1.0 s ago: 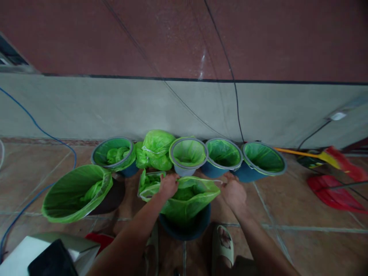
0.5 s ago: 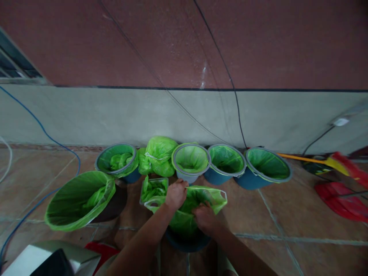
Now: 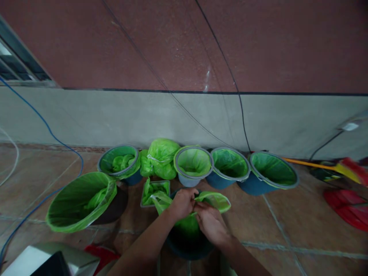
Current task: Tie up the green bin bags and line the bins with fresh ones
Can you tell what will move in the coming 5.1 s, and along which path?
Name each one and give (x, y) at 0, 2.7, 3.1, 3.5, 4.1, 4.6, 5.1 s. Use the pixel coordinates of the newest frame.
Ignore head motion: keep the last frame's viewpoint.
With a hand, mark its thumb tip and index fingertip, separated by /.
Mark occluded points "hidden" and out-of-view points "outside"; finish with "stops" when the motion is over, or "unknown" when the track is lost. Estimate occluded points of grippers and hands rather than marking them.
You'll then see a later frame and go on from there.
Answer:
left hand: (193, 203)/(200, 197) (163, 204)/(166, 199) (163, 196)/(164, 194) (161, 203)/(163, 196) (174, 196)/(176, 191) (180, 194)/(181, 189) (182, 197)/(182, 196)
right hand: (199, 215)/(192, 216) (207, 213)/(206, 215) stops

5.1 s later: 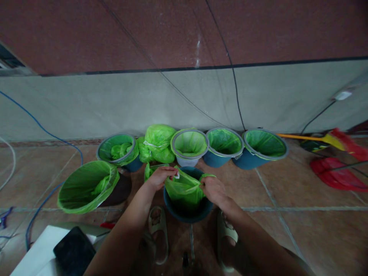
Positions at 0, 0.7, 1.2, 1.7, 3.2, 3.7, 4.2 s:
left hand: (178, 173)/(179, 173) (176, 178)/(178, 180) (174, 169)/(164, 180) (169, 167)/(165, 176) (166, 167)/(165, 166) (171, 163)/(175, 160) (171, 163)/(173, 157)
right hand: (202, 186)/(202, 187) (202, 186)/(202, 188) (202, 186)/(201, 188) (202, 184)/(201, 186) (202, 186)/(201, 187) (214, 174)/(213, 171) (218, 179)/(220, 177)

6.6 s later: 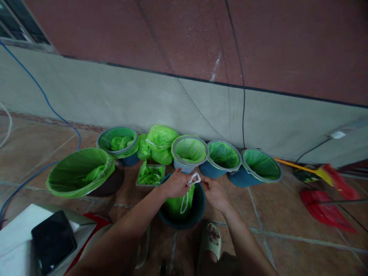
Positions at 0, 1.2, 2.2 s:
left hand: (188, 187)/(195, 187) (184, 176)/(184, 180) (199, 184)/(197, 189)

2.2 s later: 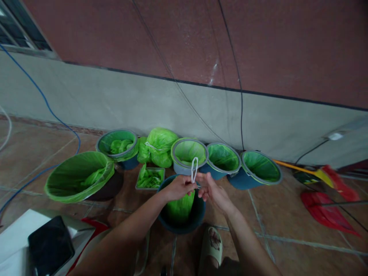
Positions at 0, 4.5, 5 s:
green drawstring bin bag: (181, 205) (146, 152) (141, 169)
clear plastic tray of green bags: (150, 179) hidden (126, 195)
right hand: (205, 175)/(194, 178) (152, 159)/(152, 159) (153, 170)/(157, 167)

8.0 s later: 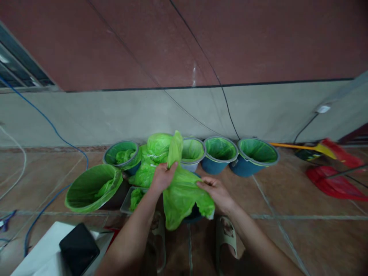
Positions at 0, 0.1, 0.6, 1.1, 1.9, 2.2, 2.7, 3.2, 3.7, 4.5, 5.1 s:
green drawstring bin bag: (183, 192) (182, 189) (179, 176) (176, 185) (192, 188) (193, 194) (195, 191) (199, 181) (193, 169) (195, 184) (211, 198)
left hand: (176, 165)/(175, 172) (172, 163)/(171, 169) (146, 155)/(138, 156) (203, 185)/(203, 171) (179, 165)/(184, 165) (183, 167)/(184, 167) (187, 169)/(191, 166) (198, 187)/(205, 181) (195, 180)/(201, 176) (212, 194)/(213, 191) (201, 191)/(209, 182)
right hand: (197, 186)/(196, 187) (206, 181)/(206, 184) (223, 182)/(221, 185) (209, 170)/(209, 173) (213, 169)/(213, 167) (214, 172)/(214, 173) (211, 170)/(210, 173) (227, 159)/(225, 162) (215, 169)/(205, 174) (213, 170)/(211, 174) (221, 180)/(218, 184)

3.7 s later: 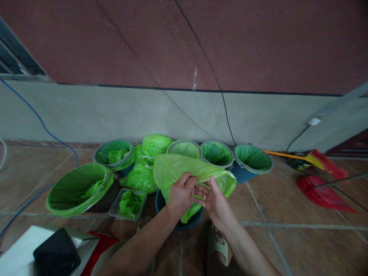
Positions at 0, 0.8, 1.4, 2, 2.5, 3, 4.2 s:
green drawstring bin bag: (189, 173) (191, 188) (207, 204) (208, 204) (203, 194) (202, 187) (235, 198)
left hand: (191, 185)/(197, 180) (207, 200)/(209, 196) (196, 197)/(205, 188) (164, 177)/(163, 177) (150, 160)/(151, 163) (174, 166)/(177, 165) (197, 201)/(198, 202)
right hand: (212, 174)/(201, 179) (209, 176)/(207, 179) (218, 187)/(214, 190) (264, 171)/(265, 174) (248, 170)/(247, 174) (232, 171)/(235, 162) (269, 166)/(270, 173)

